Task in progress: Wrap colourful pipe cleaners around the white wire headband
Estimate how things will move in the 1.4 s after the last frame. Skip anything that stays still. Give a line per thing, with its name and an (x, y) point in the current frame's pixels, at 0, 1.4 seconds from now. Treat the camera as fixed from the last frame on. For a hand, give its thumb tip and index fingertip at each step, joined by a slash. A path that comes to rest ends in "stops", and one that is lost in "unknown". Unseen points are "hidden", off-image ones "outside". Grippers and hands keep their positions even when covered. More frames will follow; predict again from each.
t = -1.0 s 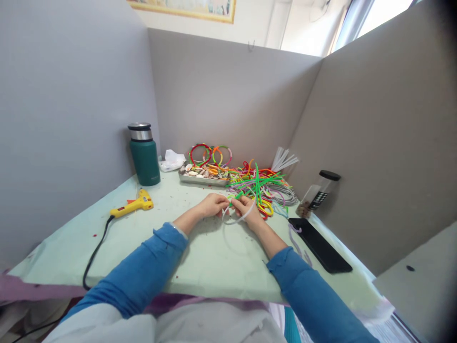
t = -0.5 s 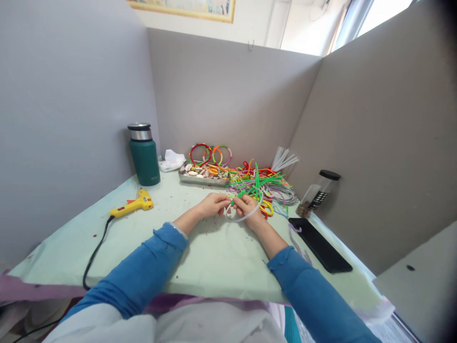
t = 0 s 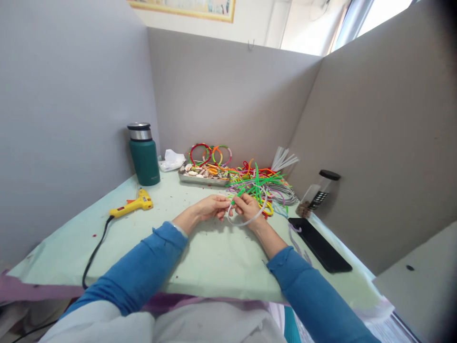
white wire headband with green wrapping: (246, 223) (236, 240)

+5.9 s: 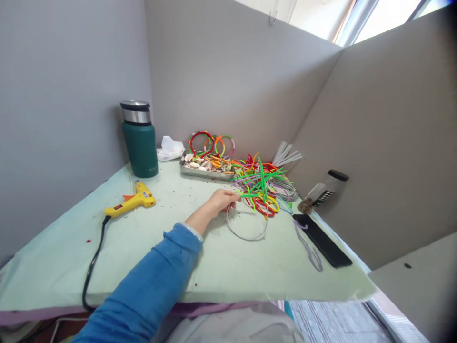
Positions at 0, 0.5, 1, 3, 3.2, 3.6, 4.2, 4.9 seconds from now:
white wire headband with green wrapping: (246, 238) (243, 244) (243, 243) (255, 248) stops
red pipe cleaner: hidden hidden hidden (250, 186) (248, 183) (240, 179) (243, 179) (226, 177)
tangle of green pipe cleaners: (260, 178) (260, 178) (260, 178) (281, 179) (283, 178) (282, 178) (284, 180) (280, 180)
left hand: (241, 196)/(241, 201) (243, 201)/(242, 206) (241, 200)/(242, 207) (253, 188)/(250, 194) (253, 189)/(250, 193) (246, 183)/(244, 184) (249, 182)/(246, 182) (229, 173)/(232, 186)

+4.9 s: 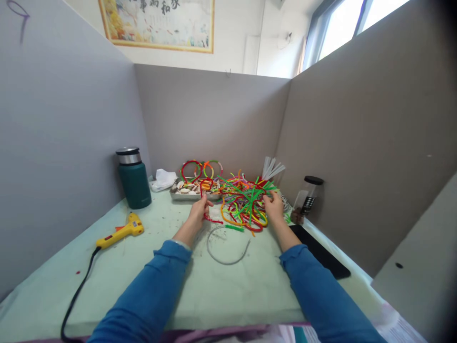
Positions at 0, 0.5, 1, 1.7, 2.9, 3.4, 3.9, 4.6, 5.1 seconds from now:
red pipe cleaner: (204, 198) (209, 204) (206, 205) (230, 203) (207, 178) (190, 192) (197, 207) stops
scissors with red and yellow handles: (251, 216) (251, 216) hidden hidden (259, 214) (258, 208) (261, 200) (265, 197) (249, 203)
left hand: (206, 194)/(211, 205) (208, 192)/(214, 203) (186, 194)/(190, 194) (229, 205)/(229, 205) (212, 199)/(217, 199) (206, 197)/(214, 201) (211, 200)/(214, 201) (203, 195)/(217, 201) (213, 198)/(221, 203)
right hand: (264, 194)/(265, 191) (221, 218)/(220, 218) (238, 213)/(239, 218) (236, 208)/(234, 213) (256, 212)/(254, 208) (258, 202)/(254, 203) (264, 194)/(260, 197) (257, 203)/(257, 198) unknown

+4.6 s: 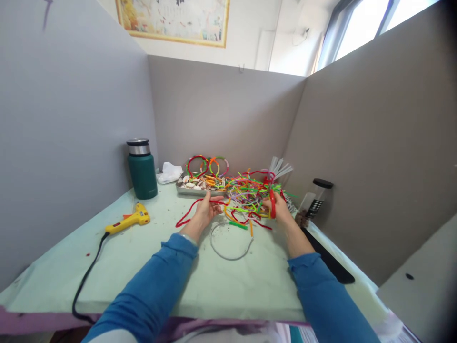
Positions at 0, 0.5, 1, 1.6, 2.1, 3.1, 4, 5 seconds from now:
red pipe cleaner: (196, 203) (200, 202) (201, 207) (204, 188) (197, 187) (200, 195) (230, 198) (209, 184)
scissors with red and yellow handles: (271, 197) (255, 202) (238, 207) (233, 199) (225, 194) (246, 199) (241, 207) (241, 206)
left hand: (210, 191)/(224, 197) (220, 194)/(227, 200) (233, 199)/(235, 207) (233, 197)/(230, 200) (219, 191)/(216, 198) (218, 190)/(231, 196) (232, 200)/(231, 200) (217, 190)/(213, 192)

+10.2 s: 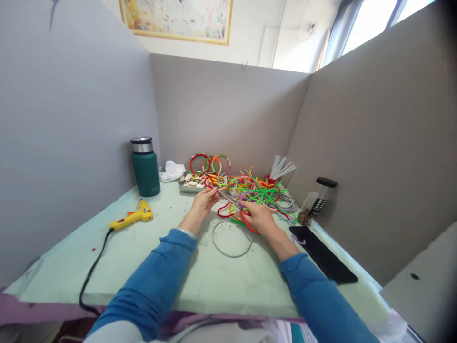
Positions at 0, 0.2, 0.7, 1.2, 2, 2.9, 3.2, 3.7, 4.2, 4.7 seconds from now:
red pipe cleaner: (209, 186) (209, 186) (208, 187) (229, 191) (221, 186) (211, 174) stops
scissors with red and yellow handles: (239, 206) (239, 206) (243, 203) (241, 204) (251, 201) (241, 205) stops
left hand: (218, 189)/(214, 190) (217, 189)/(214, 190) (217, 189)/(213, 190) (235, 201)/(231, 202) (227, 195)/(225, 195) (218, 188)/(216, 188) stops
right hand: (237, 214)/(239, 205) (237, 214)/(240, 207) (240, 210)/(245, 203) (236, 205)/(238, 197) (249, 201)/(251, 194) (241, 213)/(240, 202) stops

